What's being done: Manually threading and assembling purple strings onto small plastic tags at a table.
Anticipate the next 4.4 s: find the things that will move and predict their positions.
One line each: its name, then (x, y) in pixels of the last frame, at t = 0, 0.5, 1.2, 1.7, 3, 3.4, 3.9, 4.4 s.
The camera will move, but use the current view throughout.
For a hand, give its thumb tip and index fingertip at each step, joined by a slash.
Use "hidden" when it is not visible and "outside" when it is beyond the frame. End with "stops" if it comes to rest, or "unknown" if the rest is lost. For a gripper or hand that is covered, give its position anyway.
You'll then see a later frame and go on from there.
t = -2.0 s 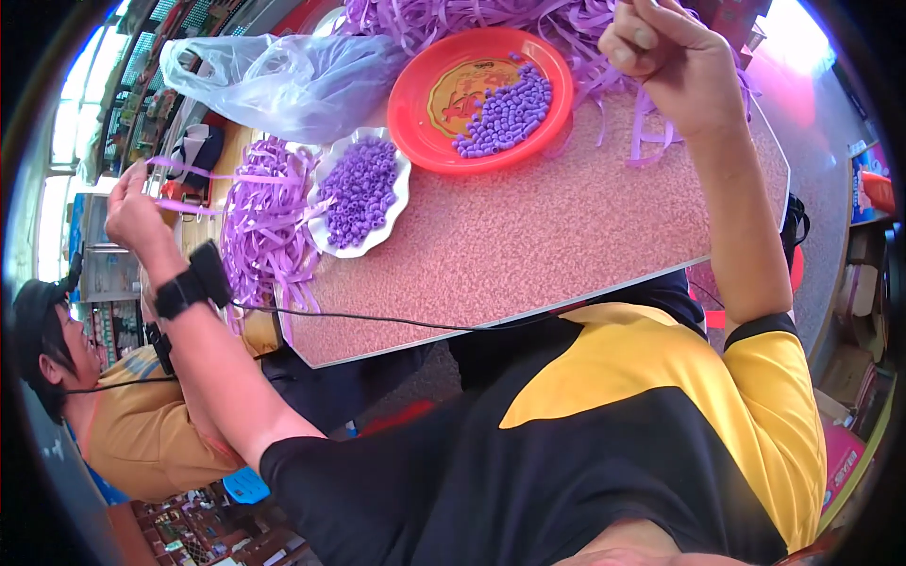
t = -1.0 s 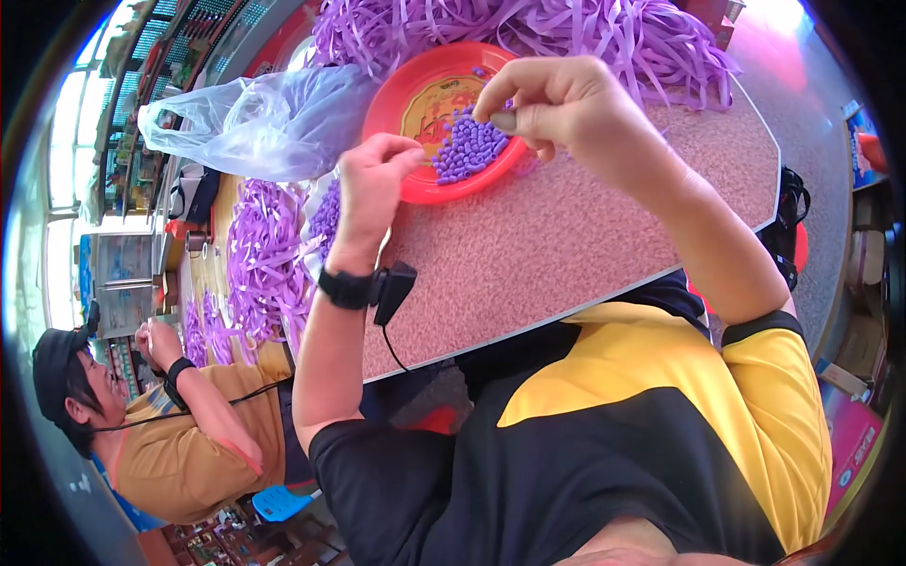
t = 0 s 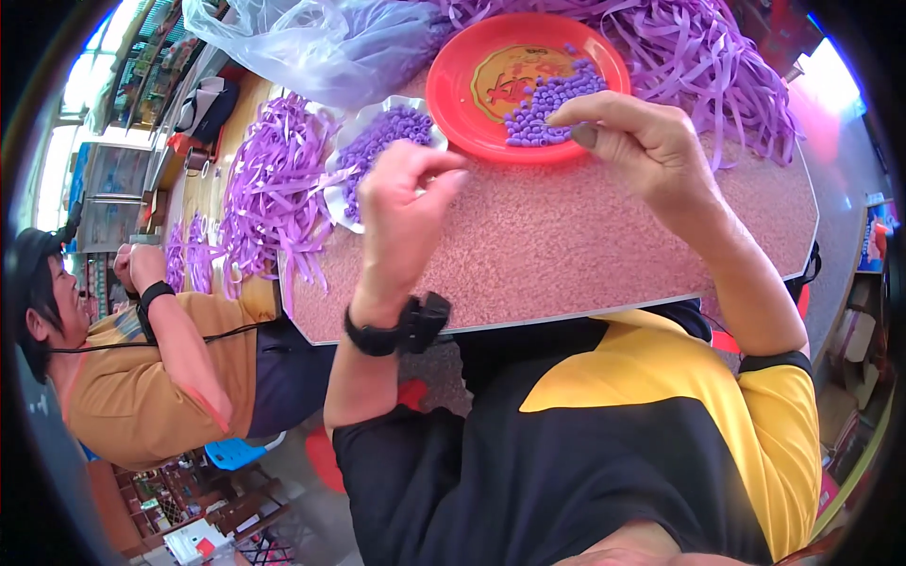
thin metal needle: (555, 129) (542, 146) (537, 166) (513, 192) (525, 168) (584, 112) (679, 31) (667, 74)
small purple bead: hidden hidden hidden (486, 204) (502, 169) (536, 167) hidden hidden
left hand: (468, 183)/(459, 165) (418, 222)/(407, 196) (411, 223)/(404, 210) (485, 210)/(487, 194) (504, 172)/(499, 154) (531, 174)/(531, 154) (624, 156)/(618, 144) (649, 180)/(647, 180)
right hand: (585, 133)/(565, 120) (578, 149)/(568, 142) (578, 166)/(566, 158) (563, 188)/(539, 176) (581, 175)/(544, 159) (573, 164)/(542, 148) (709, 61)/(690, 35) (688, 97)/(674, 83)

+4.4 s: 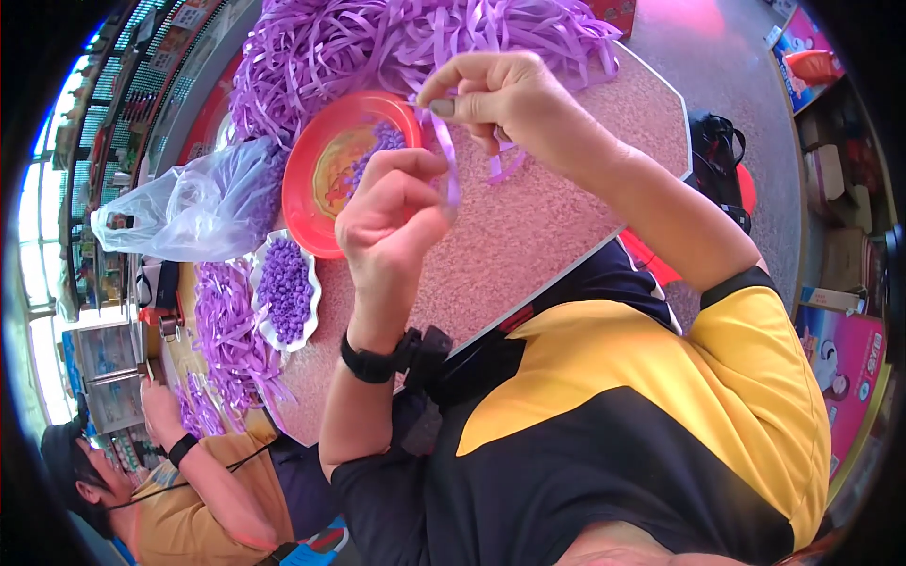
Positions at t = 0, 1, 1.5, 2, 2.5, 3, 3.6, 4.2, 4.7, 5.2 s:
thin metal needle: (411, 105) (362, 198) (371, 212) (372, 213) hidden hidden hidden (383, 190) (390, 197) (387, 197)
purple ribbon: (447, 153) (384, 218) (383, 221) (384, 223) (384, 224) (383, 220) (374, 232) (367, 209) (374, 204) (365, 205)
small purple bead: hidden hidden hidden hidden hidden (385, 205) (377, 212) (370, 219) (373, 221) (377, 223)
left hand: (443, 210)/(441, 211) (349, 223)/(354, 205) (356, 225)/(360, 207) (350, 231)/(348, 209) (360, 229)/(358, 209) (367, 224)/(372, 223) (404, 232)/(385, 212) (378, 226)/(366, 227) (395, 223)/(374, 215) (391, 222)/(368, 220)
right hand: (441, 108)/(424, 105) (390, 175)/(372, 177) (399, 193)/(376, 192) (397, 195)/(373, 194) (408, 195)/(383, 197) (413, 182)/(392, 178) (409, 201)/(392, 201) (414, 171)/(399, 171) (418, 177)/(404, 176) (417, 181)/(401, 175)

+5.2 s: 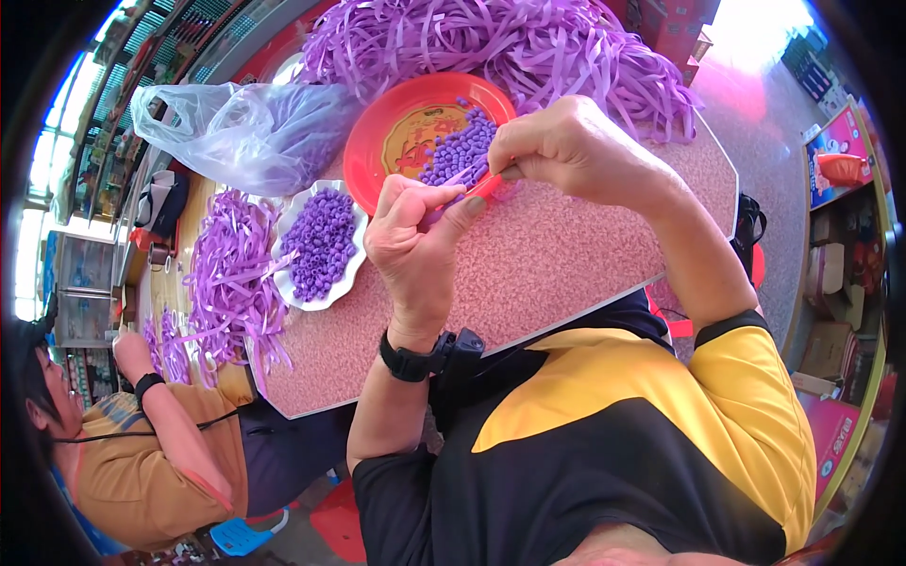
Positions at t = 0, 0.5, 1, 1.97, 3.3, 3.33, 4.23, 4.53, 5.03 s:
thin metal needle: (486, 177) (498, 181) (515, 142) hidden hidden hidden (466, 123) (466, 142) (465, 177)
purple ribbon: (462, 177) (465, 171) (473, 163) (473, 137) (244, 230) (163, 234) hidden hidden hidden
left hand: (482, 202)/(461, 192) (491, 210)/(468, 198) (465, 201)/(438, 189) (508, 205)/(477, 170) (131, 210)/(116, 207) (132, 209)/(116, 205) (409, 182)/(415, 168) (421, 159)/(422, 159) (399, 196)/(407, 188)
right hand: (519, 172)/(508, 161) (531, 169)/(524, 159) (550, 130)/(544, 125) (533, 167)/(520, 160) (568, 23)/(560, 27) (570, 23)/(562, 28) (519, 124)/(495, 125) (541, 107)/(525, 105) (533, 131)/(518, 129)

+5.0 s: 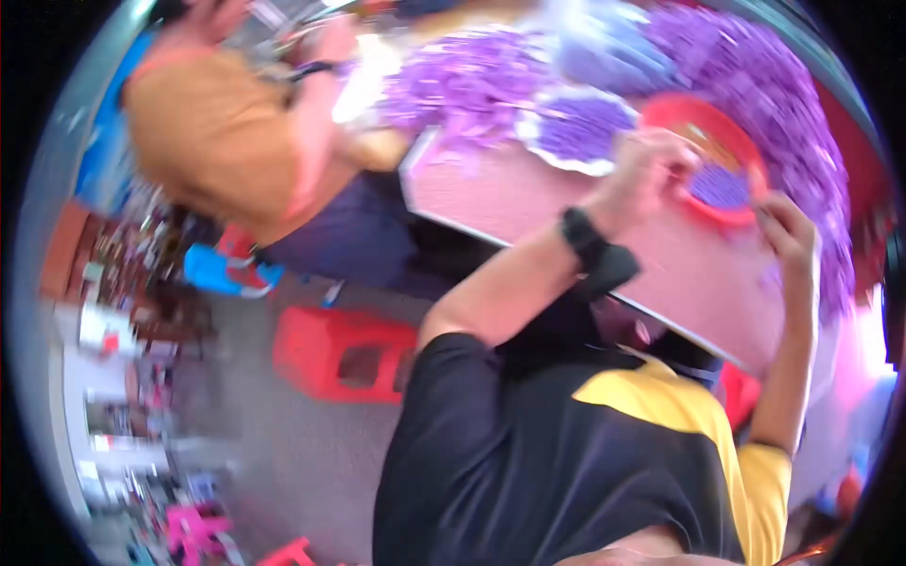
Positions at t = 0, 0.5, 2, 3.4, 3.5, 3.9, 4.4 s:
thin metal needle: (727, 195) (711, 211) (670, 206) (679, 201) stops
small purple bead: hidden (694, 203) (658, 196) hidden hidden hidden hidden
left hand: (688, 161)/(693, 163) (682, 191)/(698, 193) (658, 202)/(667, 194) (581, 141)/(580, 140) (576, 138)/(576, 134) (567, 150)/(575, 146) (559, 183)/(569, 167)
right hand: (763, 216)/(755, 206) (727, 229)/(725, 216) (689, 224)/(686, 209) (704, 223)/(702, 209) stops

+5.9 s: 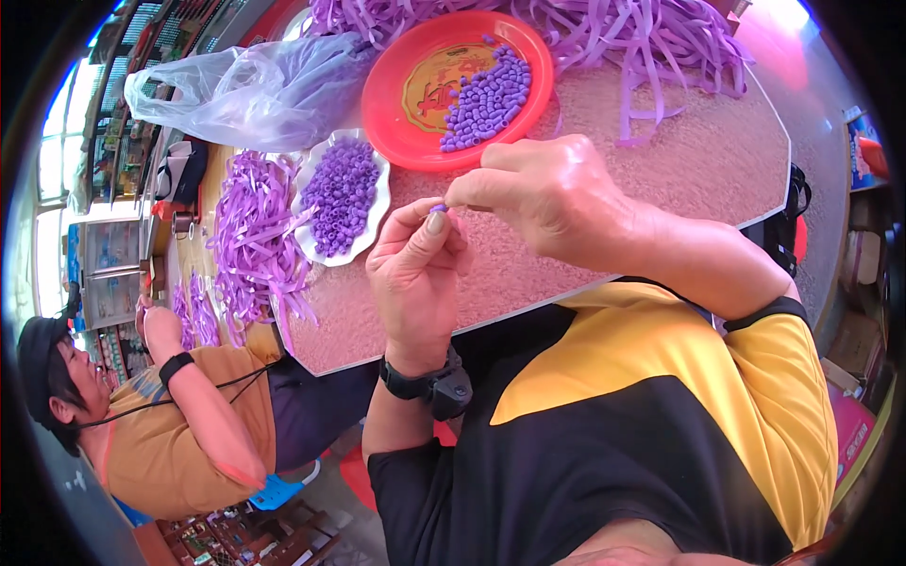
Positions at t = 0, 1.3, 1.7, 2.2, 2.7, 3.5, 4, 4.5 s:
thin metal needle: (456, 207) hidden hidden (496, 129) (492, 132) (495, 148) (488, 144) hidden
purple ribbon: hidden (601, 163) (509, 136) (503, 149) (506, 153) (498, 138) (488, 140) (498, 145)
small purple bead: (439, 209) hidden hidden hidden hidden (528, 139) (524, 139) hidden
left hand: (426, 218)/(433, 200) (574, 222)/(565, 223) (462, 136)/(472, 115) (464, 141)/(476, 135) (468, 148)/(478, 144) (460, 150)/(463, 152) (449, 149)/(453, 149) (493, 150)/(484, 137)
right hand: (488, 197)/(460, 184) (568, 113)/(558, 110) (527, 79)/(510, 68) (531, 116)/(508, 105) (532, 122)/(510, 110) (554, 104)/(537, 89) (561, 140)/(559, 126) (543, 136)/(528, 127)

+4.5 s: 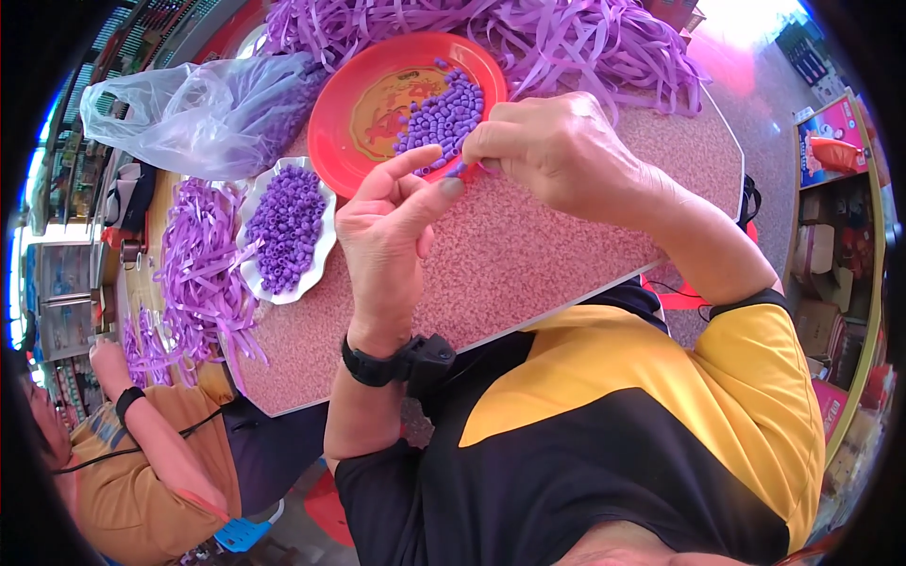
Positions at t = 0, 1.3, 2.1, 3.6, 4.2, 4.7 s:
thin metal needle: hidden hidden (486, 58) (422, 145) (411, 147) (410, 168)
purple ribbon: (453, 173) (274, 179) hidden hidden hidden hidden
small purple bead: hidden hidden hidden (392, 158) (384, 171) (379, 182)
left hand: (448, 179)/(439, 165) (124, 195)/(130, 192) (384, 147)/(389, 134) (381, 166)/(386, 146) (410, 193)/(399, 179) (309, 279)/(297, 262)
right hand: (500, 162)/(485, 153) outside (531, 68)/(510, 61) (461, 140)/(433, 136) (448, 139)/(425, 130) (452, 149)/(437, 149)

